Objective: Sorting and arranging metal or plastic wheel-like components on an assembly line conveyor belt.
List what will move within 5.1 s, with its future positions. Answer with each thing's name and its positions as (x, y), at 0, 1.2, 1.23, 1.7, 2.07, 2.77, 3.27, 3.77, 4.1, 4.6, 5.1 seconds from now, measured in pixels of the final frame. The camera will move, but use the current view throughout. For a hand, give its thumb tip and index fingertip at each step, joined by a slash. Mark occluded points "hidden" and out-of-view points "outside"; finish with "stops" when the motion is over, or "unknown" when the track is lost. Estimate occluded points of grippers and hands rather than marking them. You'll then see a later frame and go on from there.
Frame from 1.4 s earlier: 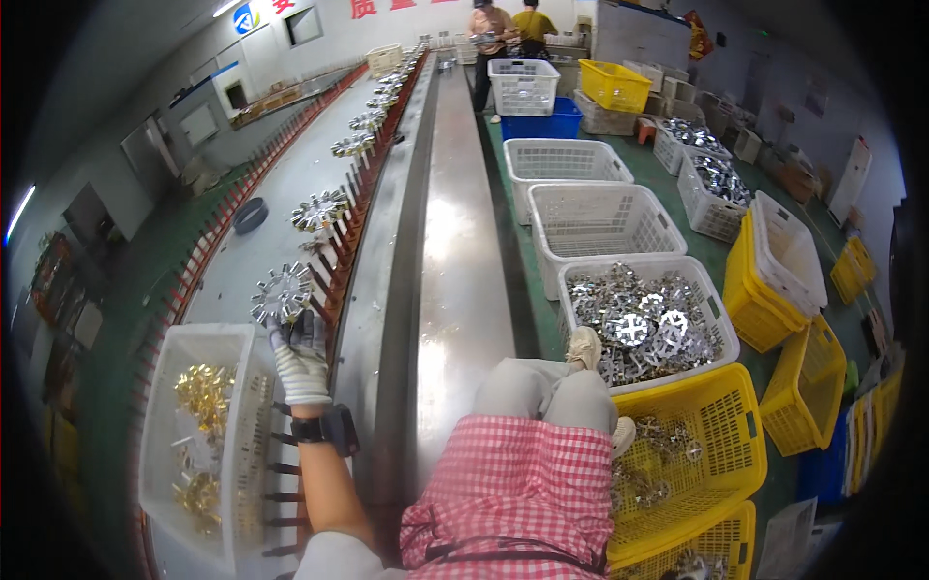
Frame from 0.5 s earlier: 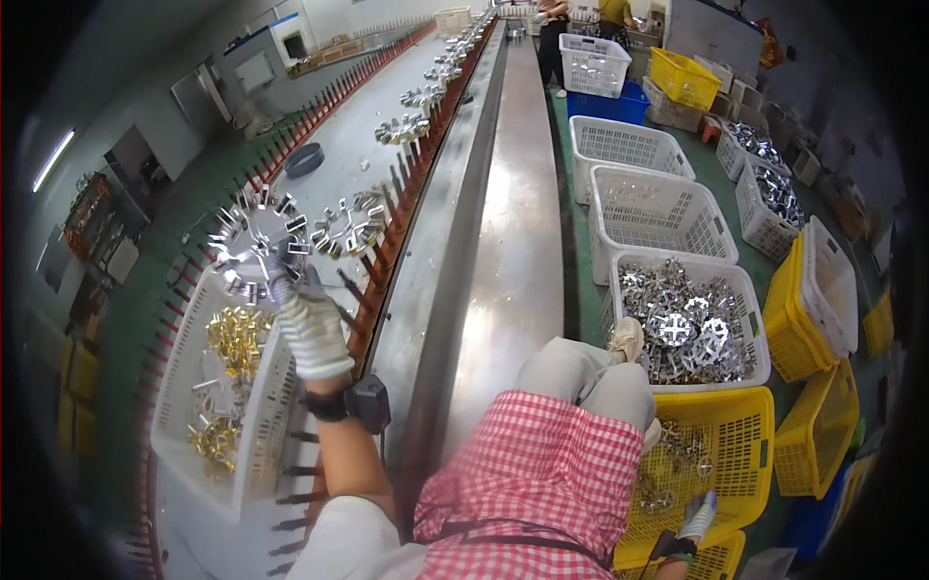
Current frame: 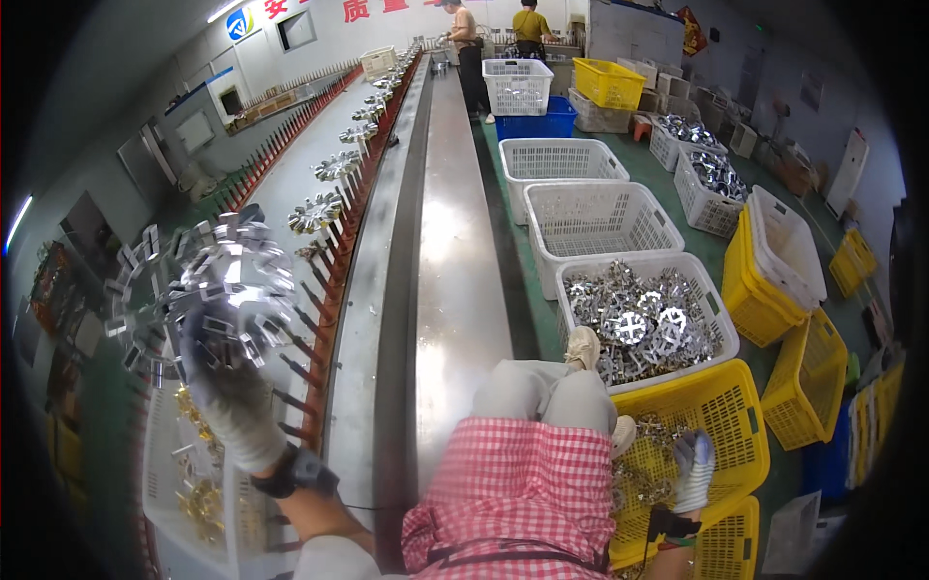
silver spoked wheel: (315, 213) (276, 316) (271, 320) (241, 276) (200, 275) (684, 458) hidden hidden hidden hidden hidden
silver spoked wheel: (337, 165) (337, 165) (337, 165) (337, 165) (244, 249) (698, 447) hidden hidden hidden hidden hidden
silver spoked wheel: (357, 133) (357, 133) (357, 133) (357, 133) (357, 133) (357, 133) (357, 133) (220, 306) (235, 316) (563, 436) (710, 513)
silver spoked wheel: hidden (330, 156) (330, 156) (330, 156) (330, 156) (330, 156) (330, 156) (330, 156) (275, 301) (573, 419) (708, 514)
left hand: (196, 349)/(212, 311) (272, 323)/(286, 319) (269, 327)/(280, 323) (258, 279)/(262, 276) (221, 295)/(226, 276) (535, 415)/(538, 383) (293, 352)/(314, 339) (240, 322)/(243, 302) (246, 316)/(250, 306) (545, 456)/(550, 445) (281, 332)/(291, 317)
right hand: (704, 438)/(698, 431) (705, 533)/(687, 532) (704, 530)/(685, 529) (687, 527)/(686, 514) (705, 472)/(699, 468) (702, 462)/(685, 456) (683, 554)/(679, 555) (664, 504)/(646, 501) (681, 461)/(676, 460) (605, 438)/(589, 418) (718, 513)/(709, 515)

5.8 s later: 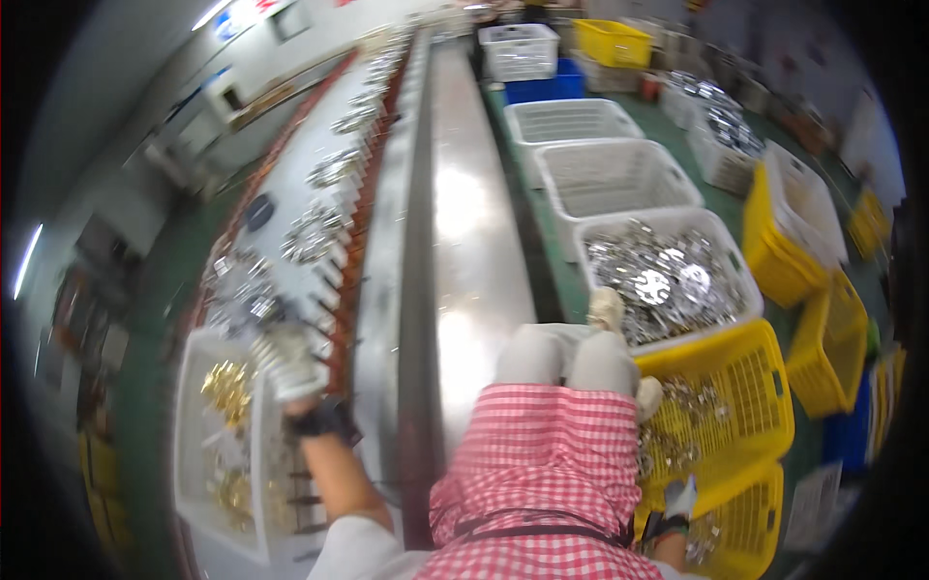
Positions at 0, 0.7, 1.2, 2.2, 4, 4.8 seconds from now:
silver spoked wheel: (244, 290) (263, 243) (674, 418) hidden hidden hidden
silver spoked wheel: (312, 232) (338, 246) (673, 418) hidden hidden hidden
silver spoked wheel: (335, 168) (335, 168) (335, 168) (259, 257) hidden hidden
silver spoked wheel: hidden hidden hidden (332, 164) (296, 283) (273, 251)
left hand: (254, 317)/(273, 306) (283, 300)/(296, 273) (582, 400)/(592, 368) (266, 277)/(270, 261) (273, 298)/(291, 286) (277, 271)/(283, 257)
right hand: (693, 478)/(686, 481) (708, 417)/(698, 409) (691, 415)/(672, 404) (685, 489)/(677, 486) (726, 511)/(717, 516) (693, 470)/(685, 472)

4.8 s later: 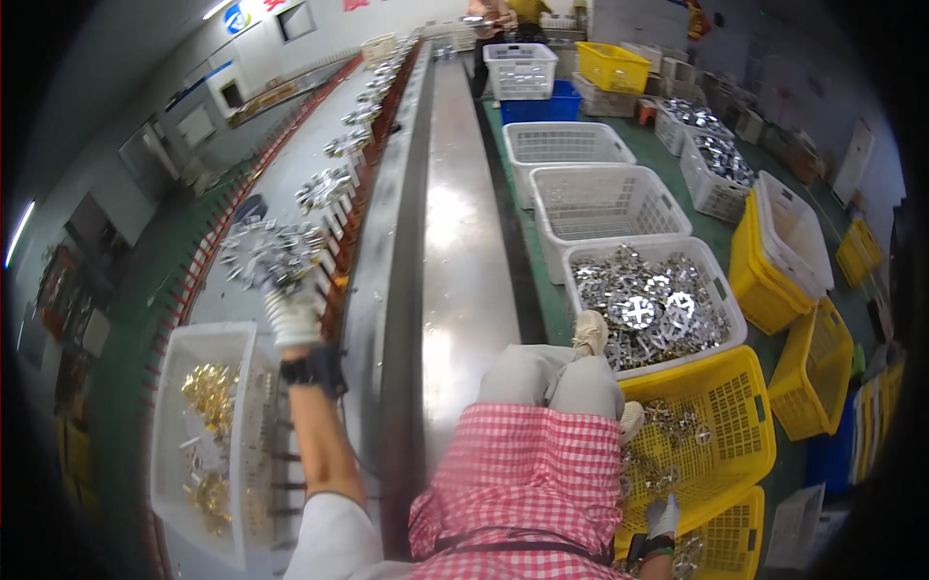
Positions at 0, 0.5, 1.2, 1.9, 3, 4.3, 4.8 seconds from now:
silver spoked wheel: (264, 254) (593, 424) (713, 517) hidden hidden hidden hidden
silver spoked wheel: (327, 188) (327, 188) (327, 188) (259, 355) (203, 358) (113, 399) (201, 348)
silver spoked wheel: (348, 144) (348, 144) (348, 144) (348, 144) (254, 356) (146, 396) (241, 345)
silver spoked wheel: hidden hidden (371, 140) (371, 140) (371, 140) (225, 309) (295, 274)
left hand: (266, 275)/(273, 261) (546, 433)/(560, 409) (430, 350)/(443, 340) (253, 372)/(262, 355) (223, 386)/(227, 366) (174, 431)/(165, 395) (227, 354)/(233, 339)
right hand: (673, 493)/(664, 494) (638, 432)/(627, 407) (719, 526)/(717, 533) (640, 495)/(631, 497) (645, 412)/(637, 399) (266, 329)/(258, 305) (296, 294)/(294, 285)

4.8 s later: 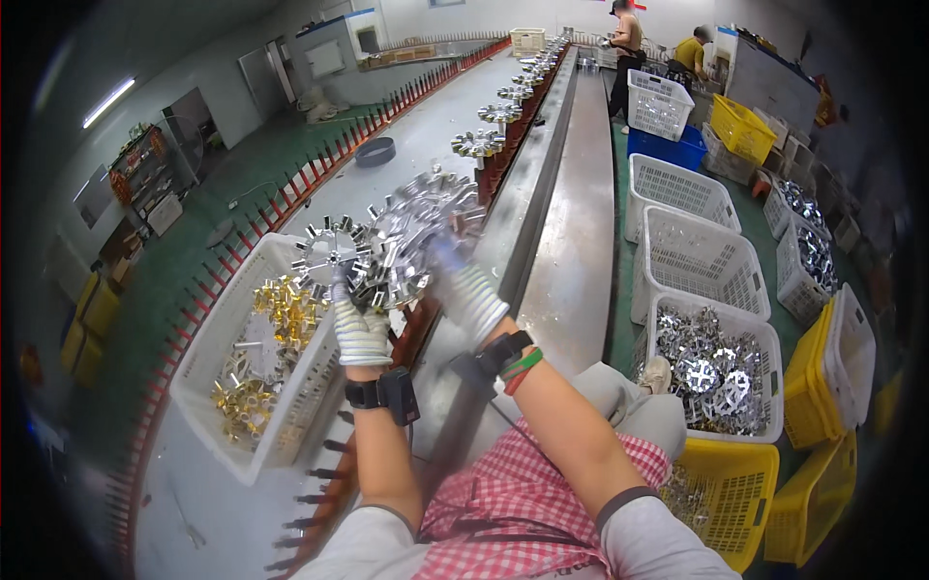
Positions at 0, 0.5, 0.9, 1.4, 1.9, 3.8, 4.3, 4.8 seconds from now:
silver spoked wheel: (337, 261) (498, 266) (717, 541) hidden hidden hidden hidden hidden
silver spoked wheel: (370, 273) (509, 268) (709, 544) hidden hidden hidden hidden hidden
silver spoked wheel: (428, 225) (623, 285) (712, 543) hidden hidden hidden hidden hidden
silver spoked wheel: hidden hidden (453, 291) (453, 291) (280, 305) hidden hidden hidden
silver spoked wheel: hidden hidden hidden (447, 226) (447, 226) (353, 240) (626, 430) (697, 559)
left hand: (336, 277)/(344, 264) (483, 312)/(489, 284) (700, 538)/(717, 511) (451, 340)/(466, 322) (298, 327)/(309, 294) (361, 252)/(374, 243) (622, 431)/(626, 419) (395, 274)/(414, 272)
right hand: (433, 243)/(430, 234) (617, 324)/(602, 304) (703, 577)/(702, 558) outside (720, 477)/(710, 461) (678, 570)/(674, 548) (684, 446)/(665, 423) (691, 566)/(697, 565)

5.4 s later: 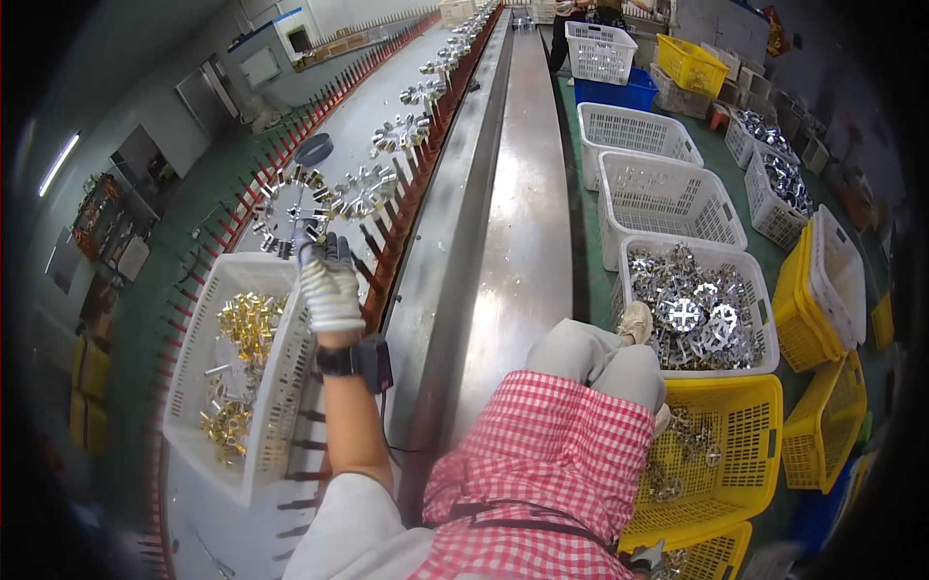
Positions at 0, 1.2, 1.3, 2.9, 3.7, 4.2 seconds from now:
silver spoked wheel: (293, 212) (670, 432) (671, 436) hidden hidden hidden
silver spoked wheel: (363, 191) (671, 432) (672, 435) hidden hidden hidden
silver spoked wheel: (401, 133) (351, 225) (357, 231) (623, 410) (651, 577) hidden
silver spoked wheel: hidden hidden hidden hidden (372, 265) (311, 318)
left hand: (309, 237)/(317, 227) (355, 237)/(372, 235) (348, 243)/(357, 239) (589, 416)/(596, 391) (483, 313)/(493, 291) (304, 324)/(317, 305)
right hand: (643, 552)/(648, 556) (688, 431)/(664, 421) (692, 432)/(665, 423) (673, 463)/(679, 439) outside (700, 491)/(687, 483)

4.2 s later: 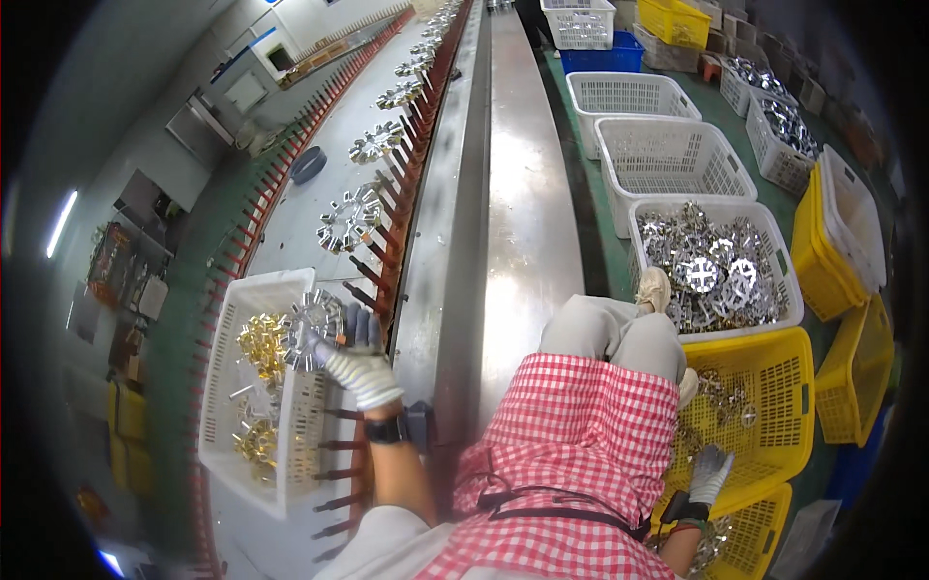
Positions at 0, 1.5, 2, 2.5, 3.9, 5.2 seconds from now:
silver spoked wheel: (314, 329) (224, 310) (305, 253) (736, 540) hidden hidden
silver spoked wheel: (350, 219) (332, 221) (513, 204) (734, 540) hidden hidden
silver spoked wheel: hidden hidden hidden (323, 268) (292, 276) hidden
left hand: (309, 336)/(323, 315) (254, 310)/(255, 291) (345, 335)/(344, 295) (727, 530)/(755, 495) (339, 348)/(320, 320) (272, 362)/(275, 339)
right hand: (735, 455)/(721, 447) (341, 227)/(346, 218) (521, 277)/(507, 229) (723, 559)/(724, 547) (628, 357)/(613, 313) (735, 341)/(727, 334)

